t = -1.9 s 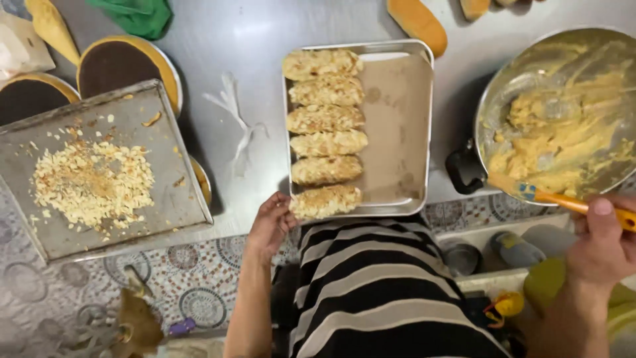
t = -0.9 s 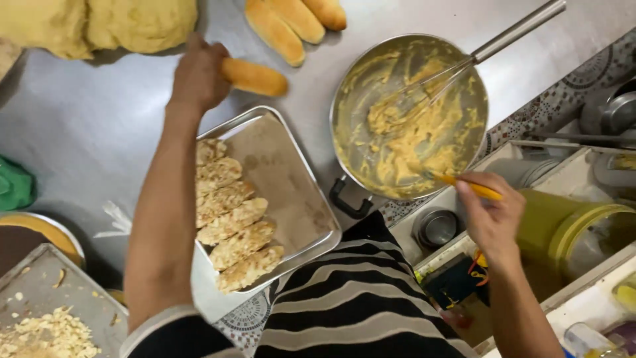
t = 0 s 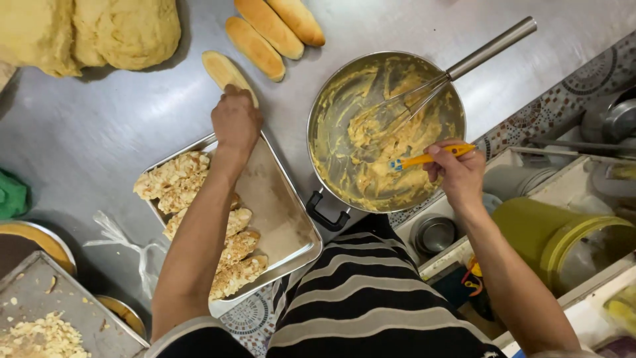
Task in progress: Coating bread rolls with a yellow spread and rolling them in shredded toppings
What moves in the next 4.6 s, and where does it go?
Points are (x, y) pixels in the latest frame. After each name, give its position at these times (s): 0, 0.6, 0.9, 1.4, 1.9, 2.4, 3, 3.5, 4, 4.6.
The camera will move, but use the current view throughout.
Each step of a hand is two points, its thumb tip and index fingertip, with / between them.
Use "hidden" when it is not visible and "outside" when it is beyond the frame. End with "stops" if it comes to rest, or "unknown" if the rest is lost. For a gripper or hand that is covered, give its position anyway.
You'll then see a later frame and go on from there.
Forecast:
orange-handled spatula: (421, 159) (386, 182) (385, 179) (441, 215) (445, 206) (449, 195) (432, 211) (446, 218) (441, 235) (472, 186)
oblong bread roll: (230, 79) (297, 179) (297, 178) (379, 166) (386, 177) (375, 174) (383, 183) (387, 175) (391, 177) (374, 169)
left hand: (250, 111)/(246, 104) (281, 221)/(273, 207) (292, 225)/(287, 217) (364, 203)/(359, 200) (373, 213)/(366, 210) (360, 215)/(353, 212) (372, 219)/(361, 217) (372, 212)/(363, 209) (373, 207)/(368, 205) (357, 202)/(351, 204)
right hand: (429, 149)/(428, 151) (375, 180)/(375, 182) (388, 169)/(390, 172) (447, 222)/(441, 219) (445, 206)/(440, 206) (463, 181)/(459, 182) (423, 208)/(421, 212) (450, 230)/(439, 228) (451, 234)/(451, 240) (485, 188)/(477, 186)

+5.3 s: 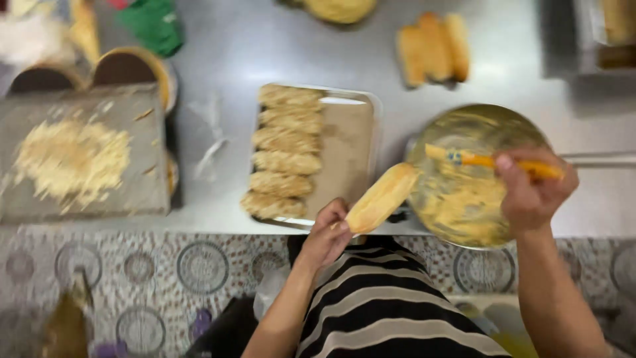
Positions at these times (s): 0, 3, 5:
orange-handled spatula: (489, 161) (288, 179) (427, 270)
oblong bread roll: (383, 198) (4, 159) (354, 101)
left hand: (352, 224)/(346, 221) outside (385, 115)/(388, 114)
right hand: (494, 164)/(494, 165) (291, 168)/(295, 171) (439, 288)/(442, 286)

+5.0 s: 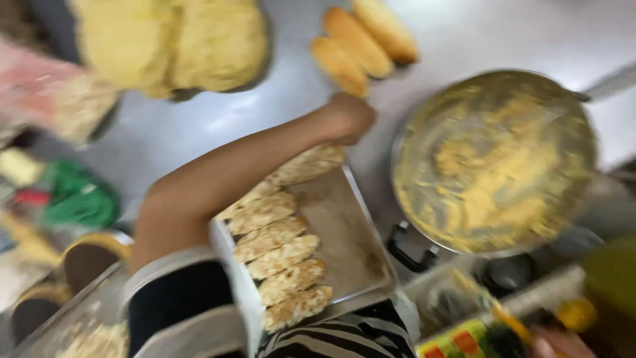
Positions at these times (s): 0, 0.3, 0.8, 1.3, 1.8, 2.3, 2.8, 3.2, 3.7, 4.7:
orange-handled spatula: (499, 310) (560, 212) (514, 192) outside (616, 177) outside (632, 191) (623, 205) (548, 287) (480, 219)
oblong bread roll: (386, 30) (386, 30) (386, 30) (366, 12) (364, 110) (347, 49) (326, 61) (459, 226) (496, 240) (424, 235)
left hand: (349, 142)/(351, 136) (388, 232)/(377, 231) (393, 262)/(379, 267) (400, 41)/(402, 35) (355, 120)/(342, 103) (365, 94)/(364, 72) (316, 87)/(307, 79) (420, 261)/(412, 250) (462, 265)/(453, 257) (398, 277)/(394, 263)
right hand: (526, 333)/(528, 325) (551, 212)/(564, 207) (515, 185)/(511, 186) outside outside/(626, 162) outside outside outside (564, 289)/(560, 288) (470, 223)/(468, 229)

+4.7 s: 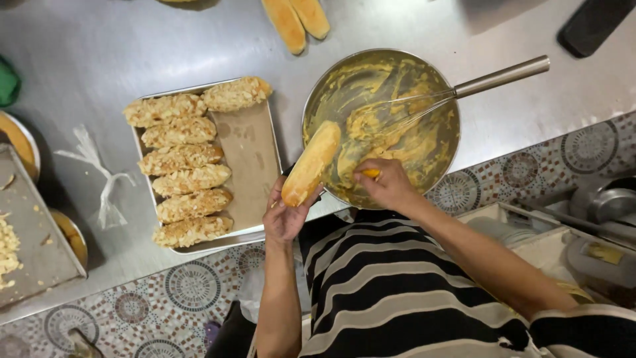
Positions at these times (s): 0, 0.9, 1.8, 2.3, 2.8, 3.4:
orange-handled spatula: (366, 173) (414, 217) (408, 163) (428, 108) (421, 146) (377, 227)
oblong bread roll: (311, 163) (369, 164) (350, 148) (350, 166) (350, 163) (354, 155)
left hand: (285, 200)/(286, 191) (340, 191)/(336, 186) (328, 182)/(324, 179) (327, 198)/(324, 192) (322, 194)/(320, 189) (330, 183)/(327, 182)
right hand: (357, 174)/(355, 180) (431, 221)/(425, 223) (402, 166)/(402, 165) (417, 107)/(421, 115) (419, 146)/(420, 153) (386, 222)/(383, 224)

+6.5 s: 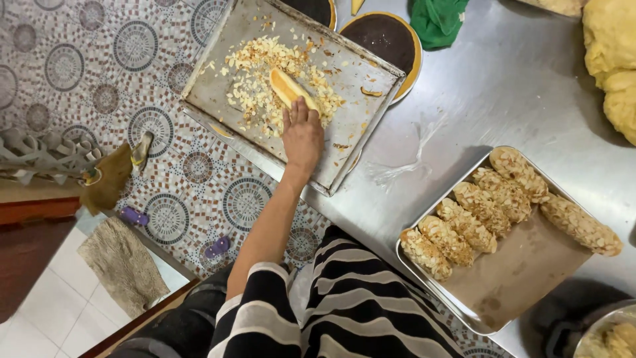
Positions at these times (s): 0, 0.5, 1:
oblong bread roll: (293, 92) (234, 79) (257, 68)
left hand: (318, 122)/(313, 117) (188, 76)/(191, 78) (229, 42)/(229, 42)

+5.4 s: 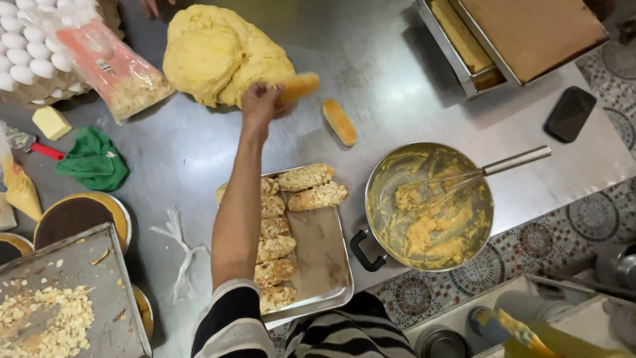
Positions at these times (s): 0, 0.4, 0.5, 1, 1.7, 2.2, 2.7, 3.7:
orange-handled spatula: hidden (535, 354) (531, 338) (458, 228) (444, 247) (499, 223) (509, 210) (485, 208)
oblong bread roll: (290, 89) (252, 57) (254, 59) (292, 126) (359, 224) (376, 227) (420, 228) (421, 226)
left hand: (280, 85)/(272, 90) (261, 95)/(260, 77) (263, 96)/(264, 78) (274, 155)/(271, 145) (354, 266)/(347, 258) (372, 263)/(362, 256) (401, 261)/(394, 254) (408, 256)/(400, 251)

